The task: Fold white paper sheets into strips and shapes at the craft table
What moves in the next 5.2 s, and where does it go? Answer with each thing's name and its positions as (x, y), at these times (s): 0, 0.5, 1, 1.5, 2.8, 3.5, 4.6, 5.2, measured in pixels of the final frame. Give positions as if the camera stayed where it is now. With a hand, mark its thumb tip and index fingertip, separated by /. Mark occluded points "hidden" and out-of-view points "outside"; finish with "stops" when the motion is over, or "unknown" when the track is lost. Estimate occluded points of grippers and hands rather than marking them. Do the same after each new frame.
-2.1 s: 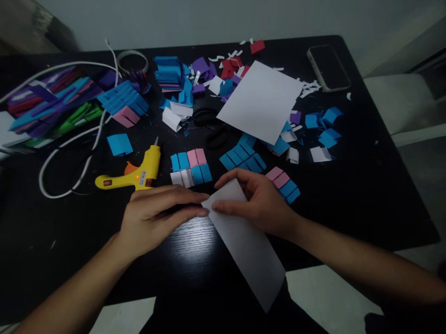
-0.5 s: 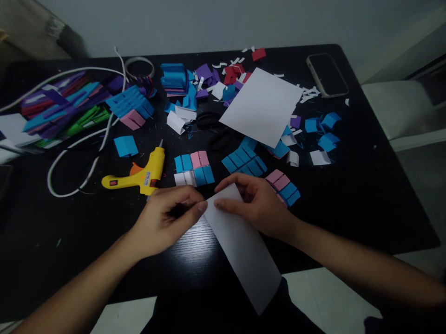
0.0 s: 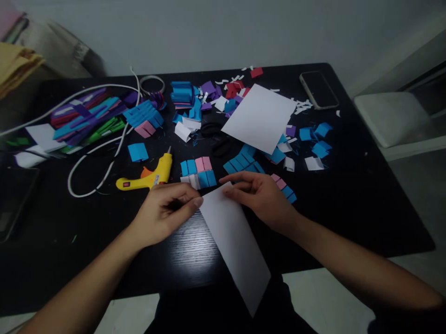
folded white paper strip: (236, 245) (237, 247) (245, 262) (235, 261) (197, 233) (200, 230) (203, 294) (199, 232)
left hand: (201, 199)/(199, 209) (199, 200)/(196, 210) (203, 209)/(199, 220) (183, 223)/(182, 234) (174, 238)/(181, 223) (193, 249)/(201, 233) (166, 301)/(190, 292) (182, 222)/(186, 220)
right hand: (222, 190)/(219, 184) (226, 186)/(228, 202) (223, 195)/(222, 201) (217, 210)/(219, 214) (218, 244)/(210, 241) (220, 243)/(208, 237) (243, 270)/(226, 265) (222, 210)/(216, 212)

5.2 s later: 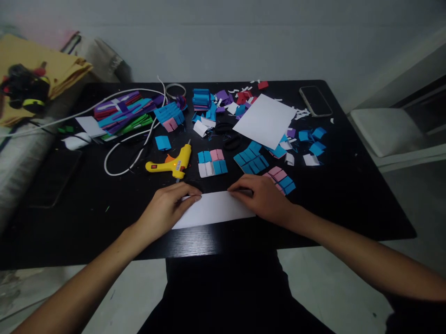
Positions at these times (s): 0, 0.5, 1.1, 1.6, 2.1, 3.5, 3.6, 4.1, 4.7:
left hand: (200, 197)/(202, 198) (199, 196)/(201, 194) (204, 222)/(214, 203) (210, 219)/(215, 202) (220, 225)/(223, 204) (209, 253)/(213, 227) (213, 254)/(215, 225) (203, 253)/(206, 227) (186, 258)/(183, 231)
right hand: (232, 191)/(227, 193) (232, 189)/(228, 191) (230, 224)/(217, 218) (268, 221)/(255, 212) (231, 215)/(225, 194) (226, 239)/(215, 223) (236, 236)/(228, 219) (253, 233)/(248, 214) (254, 231)/(249, 214)

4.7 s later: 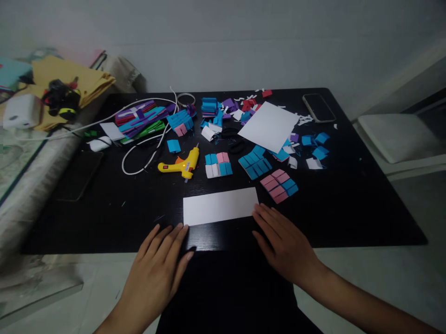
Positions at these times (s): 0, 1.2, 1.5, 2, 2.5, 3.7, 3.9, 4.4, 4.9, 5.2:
folded white paper strip: (221, 206) (216, 199) (216, 199) (217, 195) (218, 196) (216, 197) (214, 197) stops
left hand: (193, 252)/(191, 227) (186, 241)/(196, 223) (187, 238)/(196, 223) (223, 202)/(215, 184) (220, 205)/(222, 188) (223, 220)/(217, 188) (228, 227)/(221, 197) (230, 230)/(224, 209) (190, 244)/(181, 213) (198, 234)/(190, 205)
right hand: (257, 230)/(253, 213) (214, 238)/(209, 218) (251, 215)/(247, 200) (242, 205)/(238, 202) (240, 202)/(227, 187) (241, 206)/(222, 192) (238, 205)/(222, 192) (210, 201)/(194, 193) (220, 199)/(195, 192) (219, 201)/(196, 192)

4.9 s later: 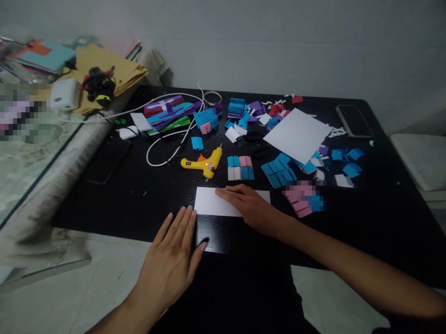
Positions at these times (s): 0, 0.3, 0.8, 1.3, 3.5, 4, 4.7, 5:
folded white paper strip: (231, 203) (232, 203) (232, 202) (233, 201) hidden (254, 201) (253, 199) (256, 196)
left hand: (206, 243)/(200, 211) (215, 235)/(210, 205) (227, 221)/(222, 209) (225, 212)/(218, 209) unknown
right hand: (238, 203)/(215, 192) (236, 204)/(215, 192) (258, 215)/(240, 205) (283, 227)/(268, 212) (202, 260)/(203, 232) (272, 169)/(263, 173) (266, 166)/(264, 173) (262, 167)/(260, 174)

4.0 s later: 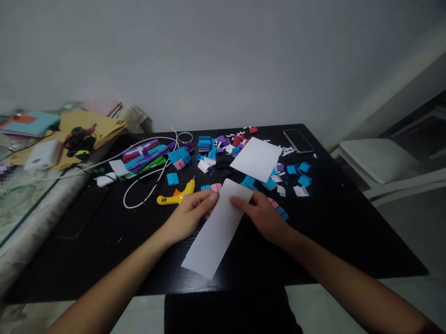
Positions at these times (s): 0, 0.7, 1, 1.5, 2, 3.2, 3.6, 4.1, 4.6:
folded white paper strip: (218, 228) (223, 225) (226, 222) (224, 230) (217, 233) (214, 237) (217, 232) (208, 238) (212, 231)
left hand: (221, 197)/(218, 210) (217, 196)/(219, 199) (221, 201)/(225, 203) (218, 199)/(222, 210) (219, 199)/(221, 210) (232, 216)/(225, 201) (226, 212)/(235, 209) (221, 209)/(236, 221) (221, 220)/(232, 221)
right hand: (228, 197)/(227, 200) (228, 193)/(231, 198) (225, 195)/(229, 200) (224, 201)/(229, 204) (225, 201)/(232, 208) (222, 210)/(232, 204) (228, 203)/(235, 200) (234, 203)/(233, 206) (237, 199)/(237, 200)

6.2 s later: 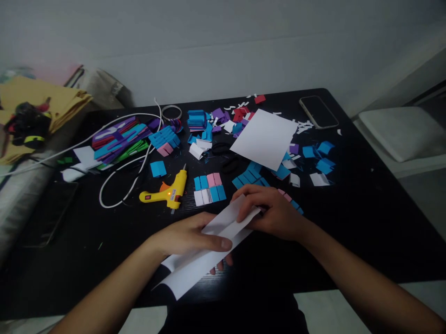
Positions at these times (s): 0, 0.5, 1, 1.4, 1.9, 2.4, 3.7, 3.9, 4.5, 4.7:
folded white paper strip: (209, 247) (206, 252) (212, 239) (209, 248) (216, 230) (216, 224) (204, 253) (204, 253) stops
left hand: (232, 247)/(234, 244) (232, 229)/(237, 245) (230, 245)/(235, 242) (232, 254)/(230, 255) (237, 237)/(233, 226) (236, 234)/(235, 219) (226, 210)/(223, 214) (225, 209)/(220, 215) (226, 212)/(221, 216) (226, 213)/(221, 218)
right hand: (234, 225)/(239, 224) (235, 228)/(234, 227) (244, 219)/(240, 222) (237, 219)/(234, 215) (239, 197)/(237, 186) (235, 195)/(239, 189) (227, 216)/(229, 207) (228, 219)/(226, 206) (228, 220)/(228, 210) (229, 220)/(227, 210)

